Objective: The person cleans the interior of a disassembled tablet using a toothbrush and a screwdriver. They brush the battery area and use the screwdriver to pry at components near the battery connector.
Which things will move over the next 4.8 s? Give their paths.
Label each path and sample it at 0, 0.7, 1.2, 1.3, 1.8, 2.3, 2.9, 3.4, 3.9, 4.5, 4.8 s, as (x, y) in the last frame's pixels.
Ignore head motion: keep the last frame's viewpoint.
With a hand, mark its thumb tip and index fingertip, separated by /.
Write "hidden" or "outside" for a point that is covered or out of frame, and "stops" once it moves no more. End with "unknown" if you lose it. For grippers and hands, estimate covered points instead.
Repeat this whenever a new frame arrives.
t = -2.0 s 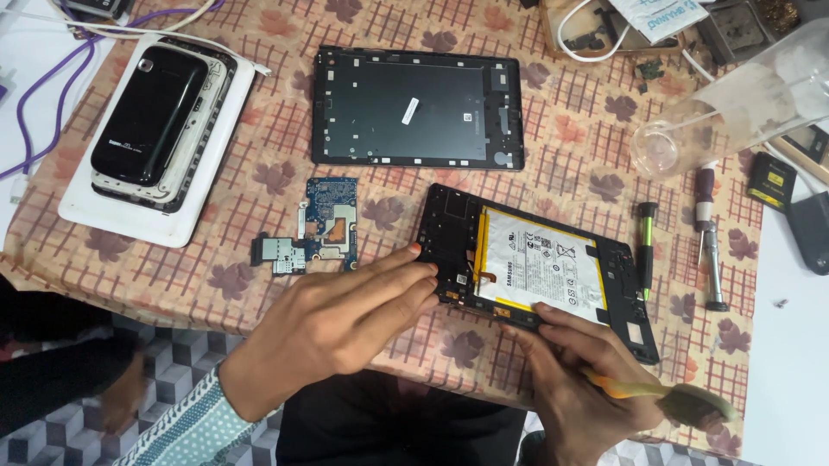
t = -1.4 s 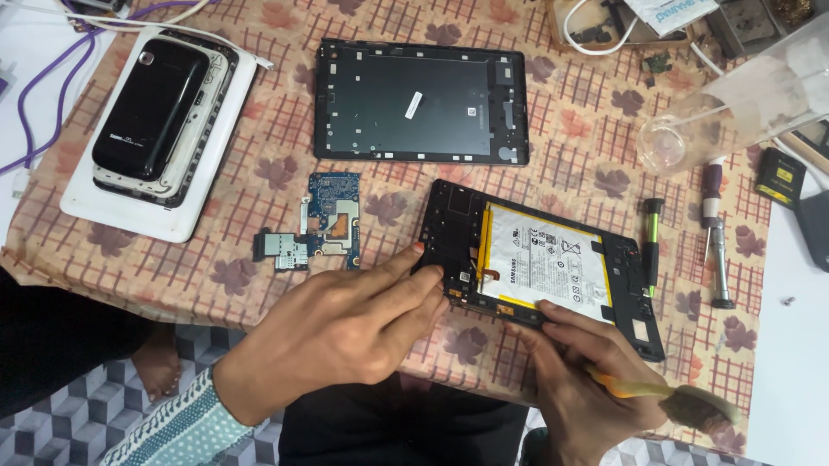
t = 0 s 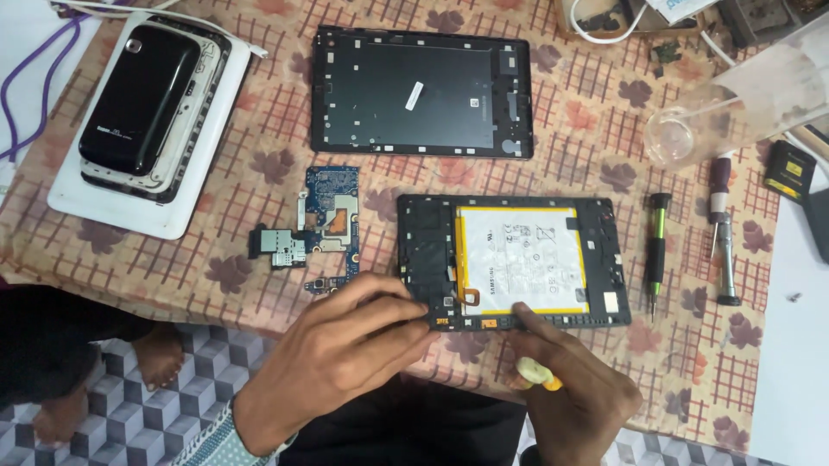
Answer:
opened black tablet with white battery: (513, 261) (486, 256) (496, 255) (499, 255) (498, 255) (497, 255) (499, 253) (491, 253) stops
yellow-orange toothbrush: (544, 379) (557, 359) (554, 321) (557, 325) (573, 323) (570, 321) (622, 287) (606, 276) stops
black and green screwdriver: (657, 251) (657, 251) (657, 251) (657, 251) (657, 251) (657, 251) (657, 251) (711, 251) (548, 369) (520, 381) (524, 380)
left hand: (431, 351)/(428, 326) (416, 352)/(416, 330) (428, 352)/(425, 338) (428, 352)/(424, 340) (425, 352)/(419, 337) (420, 348)/(414, 335) (436, 350)/(422, 333) (424, 345)/(413, 337) stops
right hand: (519, 353)/(519, 328) (572, 360)/(564, 335) (572, 328)/(572, 317) (572, 331)/(572, 321) (585, 327)/(586, 317) (583, 324)/(588, 315) (669, 295)/(684, 276) (687, 283)/(695, 265) (501, 356)/(506, 345) (479, 361)/(488, 341) (482, 357)/(490, 339)

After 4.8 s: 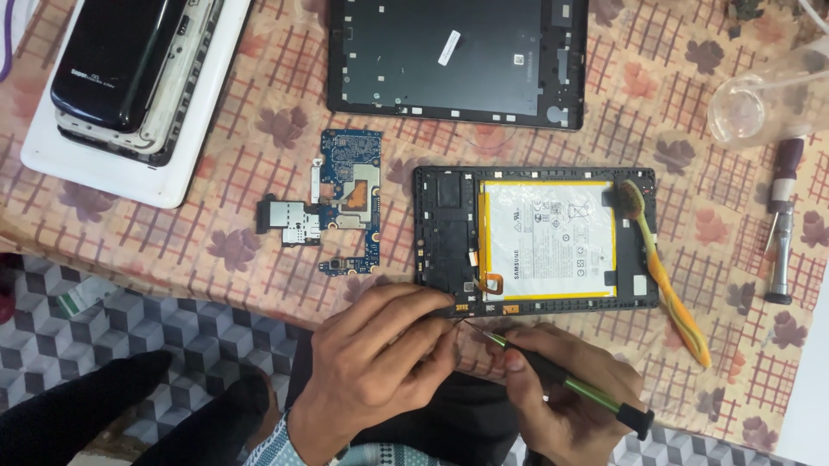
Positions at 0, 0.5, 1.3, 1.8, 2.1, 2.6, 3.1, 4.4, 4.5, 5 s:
black and green screwdriver: (554, 375) (549, 374) (569, 366) (573, 361) (555, 367) (545, 360) (548, 361) (531, 370) (528, 370) (515, 388)
left hand: (448, 330)/(439, 323) (450, 326)/(441, 322) (456, 329)/(441, 313) (452, 332)/(450, 314) (457, 331)/(452, 311) (476, 335)/(456, 319) (464, 331)/(448, 306) (442, 326)/(435, 309) stops
right hand: (512, 350)/(522, 331) (506, 352)/(518, 331) (529, 343)/(531, 326) (531, 335)/(536, 320) (518, 339)/(522, 317) (514, 335)/(513, 315) (513, 334)/(513, 317) (499, 353)/(501, 332) (494, 353)/(498, 332) (480, 363)/(489, 341)

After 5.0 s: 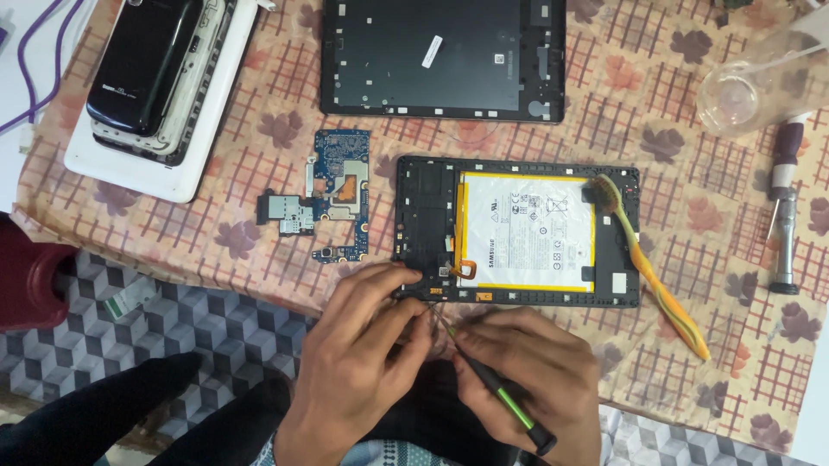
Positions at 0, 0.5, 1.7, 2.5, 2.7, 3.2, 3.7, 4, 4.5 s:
opened black tablet with white battery: (517, 232) (514, 233) (513, 235) (510, 234) (510, 233) (507, 233) (505, 234) stops
black and green screwdriver: (491, 379) (493, 379) (533, 381) (498, 377) (500, 379) (505, 382) (488, 381) (506, 377) (509, 381)
right hand: (460, 354)/(466, 332) (464, 355)/(468, 329) (500, 342)/(502, 325) (464, 356)/(469, 333) (464, 358)/(467, 332) (464, 353)/(469, 333) (454, 361)/(460, 335) (474, 345)/(478, 327) (475, 347)/(480, 331)

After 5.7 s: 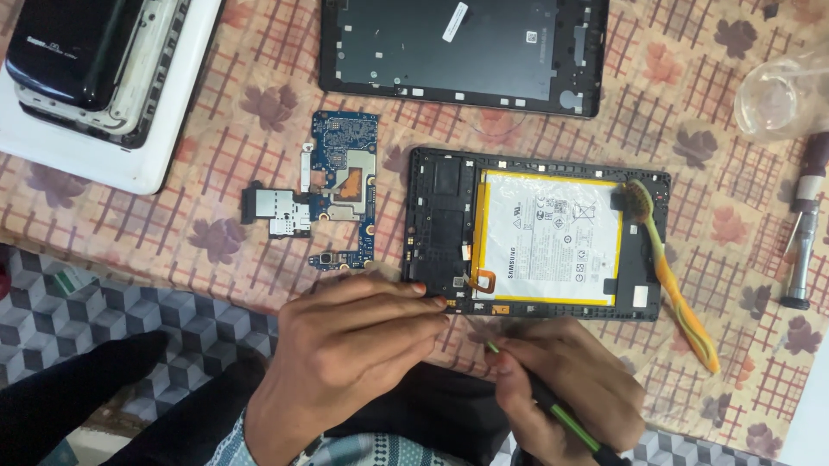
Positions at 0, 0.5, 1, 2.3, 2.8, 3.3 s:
black and green screwdriver: (541, 395) (529, 400) (545, 407) (508, 409) stops
right hand: (497, 355)/(504, 338) (497, 361)/(501, 350) (510, 357)/(510, 349) (488, 379)/(498, 362) stops

